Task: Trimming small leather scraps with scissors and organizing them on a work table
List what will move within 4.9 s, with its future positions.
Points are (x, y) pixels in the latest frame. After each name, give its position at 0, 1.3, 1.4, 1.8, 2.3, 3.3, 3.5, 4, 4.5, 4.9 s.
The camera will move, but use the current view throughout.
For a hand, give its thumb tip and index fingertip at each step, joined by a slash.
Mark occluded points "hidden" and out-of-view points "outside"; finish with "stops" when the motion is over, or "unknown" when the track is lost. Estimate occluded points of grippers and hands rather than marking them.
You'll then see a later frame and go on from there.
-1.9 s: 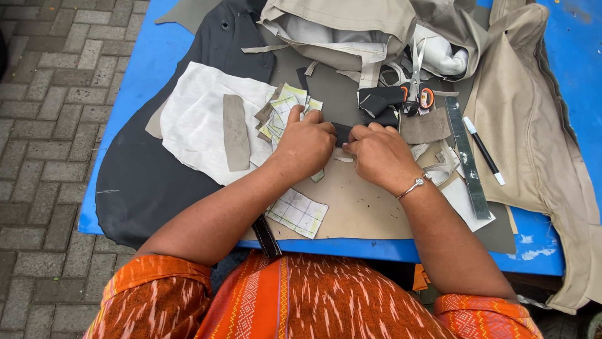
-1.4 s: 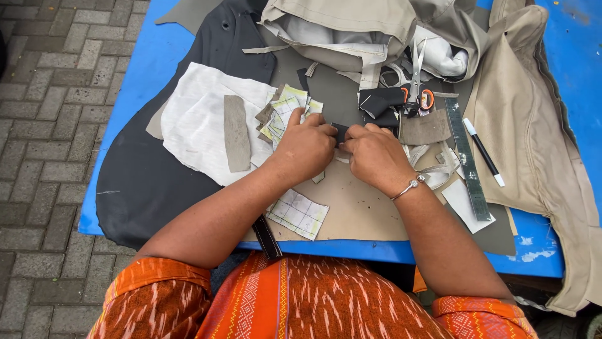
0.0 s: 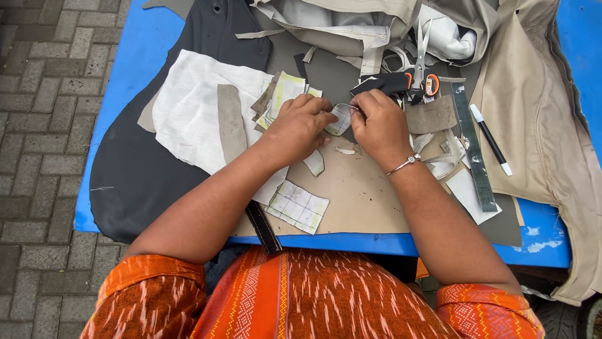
black leather scrap with pale backing: (340, 119) (335, 120) (335, 123) (329, 123) (343, 118) (364, 85) stops
black leather scrap with pale backing: (314, 163) (314, 163) (314, 163) (314, 163) (314, 163) (308, 152) (327, 124) (328, 107) (344, 114) (339, 117)
left hand: (325, 141)/(331, 122) (324, 136)/(323, 129) (322, 136)/(322, 125) (330, 134)/(331, 115) (341, 130)/(337, 124) (311, 106)/(308, 86) (343, 121)/(333, 89) (332, 106)/(328, 86) (329, 141)/(338, 101) (340, 166)/(337, 130)
right hand: (355, 110)/(353, 106) (346, 134)/(341, 137) (343, 142)/(343, 136) (339, 119)/(339, 119) (355, 104)/(352, 111) (318, 149)/(316, 142) (334, 121)/(336, 115) (337, 122)/(338, 119) (345, 122)/(351, 110) (345, 121)/(348, 101)

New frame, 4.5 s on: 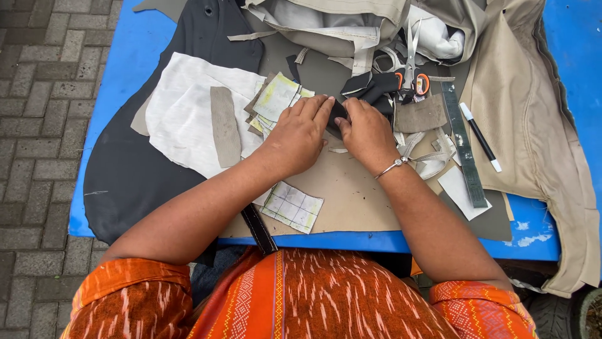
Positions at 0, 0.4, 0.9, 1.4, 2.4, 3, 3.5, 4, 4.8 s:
black leather scrap with yellow-edged backing: hidden hidden hidden hidden hidden hidden hidden (276, 93) (301, 92)
left hand: (323, 141)/(331, 101) (335, 164)/(331, 129) (336, 161)/(331, 125) (335, 161)/(333, 126) (337, 162)/(335, 129) (338, 165)/(333, 132) (336, 158)/(330, 131) (329, 145)/(325, 127) (291, 92)/(288, 66)
right hand: (339, 121)/(344, 109) (339, 120)/(341, 100) (336, 121)/(334, 98) (344, 125)/(346, 101) (341, 127)/(337, 112) (342, 130)/(329, 115) (345, 131)/(334, 125) (337, 130)/(339, 125) (320, 124)/(325, 89)

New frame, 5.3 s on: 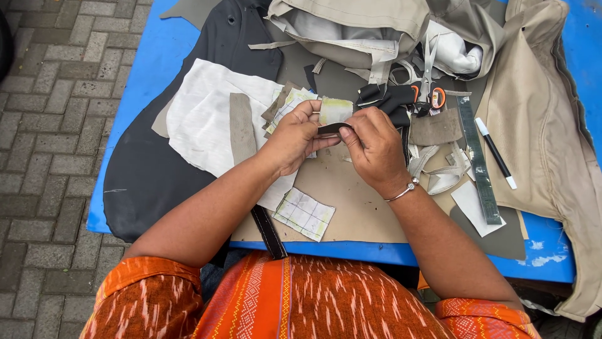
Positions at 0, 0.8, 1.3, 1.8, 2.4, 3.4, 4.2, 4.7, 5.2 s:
black leather scrap with yellow-edged backing: (334, 118) (339, 130) (346, 127) (344, 128) (341, 127) (374, 87) (369, 72) stops
black leather scrap with pale backing: hidden hidden hidden hidden hidden (302, 103) (335, 119) (339, 128) (340, 130)
left hand: (327, 124)/(333, 107) (336, 125)/(339, 124) (334, 143)/(340, 132) (333, 139)/(338, 139) (324, 133)/(327, 127) (298, 126)/(301, 100) (334, 121)/(328, 100) (332, 117)/(342, 116) (336, 132)/(338, 120)
right hand: (343, 126)/(343, 126) (348, 125)/(349, 121) (359, 136)/(356, 141) (361, 137)/(351, 132) (355, 141)/(347, 139) (379, 110)/(377, 95) (343, 128)/(339, 127) (346, 125)/(349, 115) (345, 130)/(347, 126)

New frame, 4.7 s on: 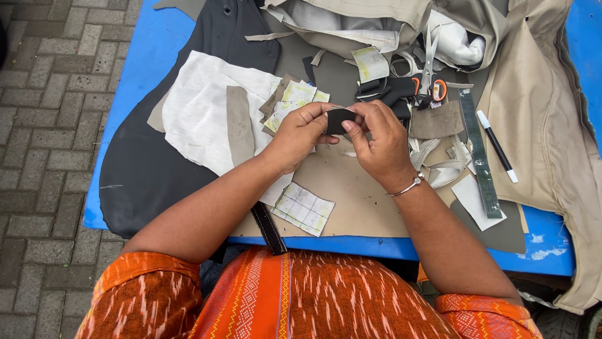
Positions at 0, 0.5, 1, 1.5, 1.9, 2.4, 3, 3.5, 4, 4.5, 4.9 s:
black leather scrap with pale backing: (339, 121) (340, 124) (339, 128) (343, 133) (343, 125) (341, 123) (381, 86) (385, 91) stops
black leather scrap with pale backing: hidden hidden hidden hidden hidden (298, 96) (300, 97) (320, 104) (312, 107) (322, 100) (336, 116)
left hand: (331, 110)/(341, 110) (336, 126)/(337, 113) (343, 136)/(338, 133) (346, 134)/(342, 145) (340, 117)/(335, 130) (333, 110)/(332, 123) (307, 118)/(292, 99) (309, 99)/(300, 98) (311, 94)/(300, 92) (309, 88)/(304, 90) (324, 101)/(335, 103)
right hand: (346, 119)/(349, 108) (345, 124)/(346, 119) (348, 120)/(348, 123) (349, 113)/(347, 121) (348, 121)/(347, 124) (341, 121)/(339, 131) (400, 90)/(389, 73) (340, 129)/(340, 95) (326, 149)/(329, 100) (334, 127)/(331, 106) (345, 117)/(351, 110)

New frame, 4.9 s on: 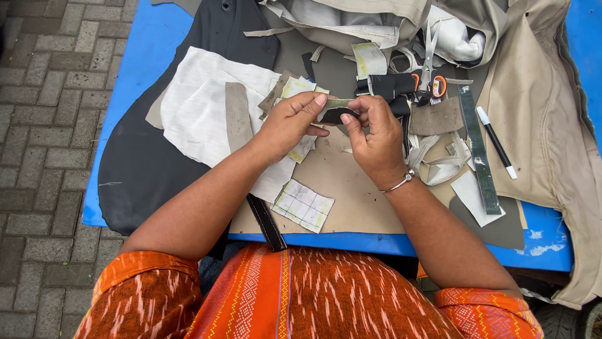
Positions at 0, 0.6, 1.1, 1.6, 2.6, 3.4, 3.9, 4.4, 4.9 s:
black leather scrap with pale backing: (336, 111) (337, 119) (332, 133) (336, 119) (347, 104) (396, 79) stops
gray leather scrap with pale backing: hidden hidden hidden hidden (297, 93) (316, 124) (325, 123) (322, 120) (336, 115)
left hand: (323, 96)/(335, 98) (335, 118)/(337, 113) (337, 113)/(338, 118) (335, 116)/(333, 120) (336, 115)/(331, 122) (324, 109)/(315, 100) (326, 98)/(327, 99) (320, 95)/(323, 96) (334, 105)/(338, 103)
right hand: (345, 113)/(351, 106) (346, 113)/(354, 110) (338, 123)/(343, 131) (346, 115)/(344, 125) (354, 112)/(351, 113) (342, 128)/(339, 97) (344, 120)/(342, 120) (343, 127)/(329, 120) (347, 115)/(352, 121)

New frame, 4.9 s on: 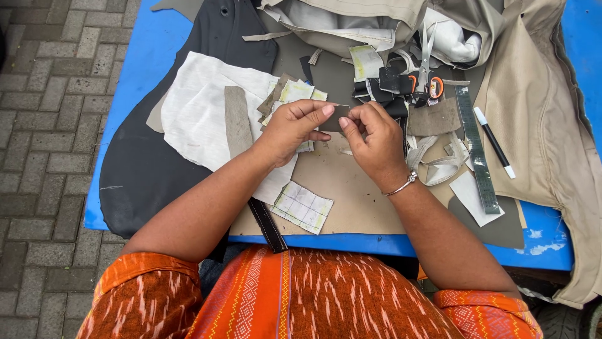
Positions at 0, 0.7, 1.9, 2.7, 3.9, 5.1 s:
gray leather scrap with pale backing: (334, 117) (338, 121) (337, 108) (383, 83) stops
dark leather scrap with grid-lined backing: hidden hidden hidden (299, 101) (312, 112) (332, 124)
left hand: (331, 107)/(336, 105) (337, 121)/(335, 111) (331, 113)/(330, 129) (311, 111)/(306, 98) (309, 104)/(303, 90) (333, 123)/(334, 117)
right hand: (345, 117)/(350, 123) (345, 116)/(346, 126) (342, 125)/(345, 124) (392, 82)/(391, 80) (337, 140)/(325, 100) (338, 122)/(342, 119)

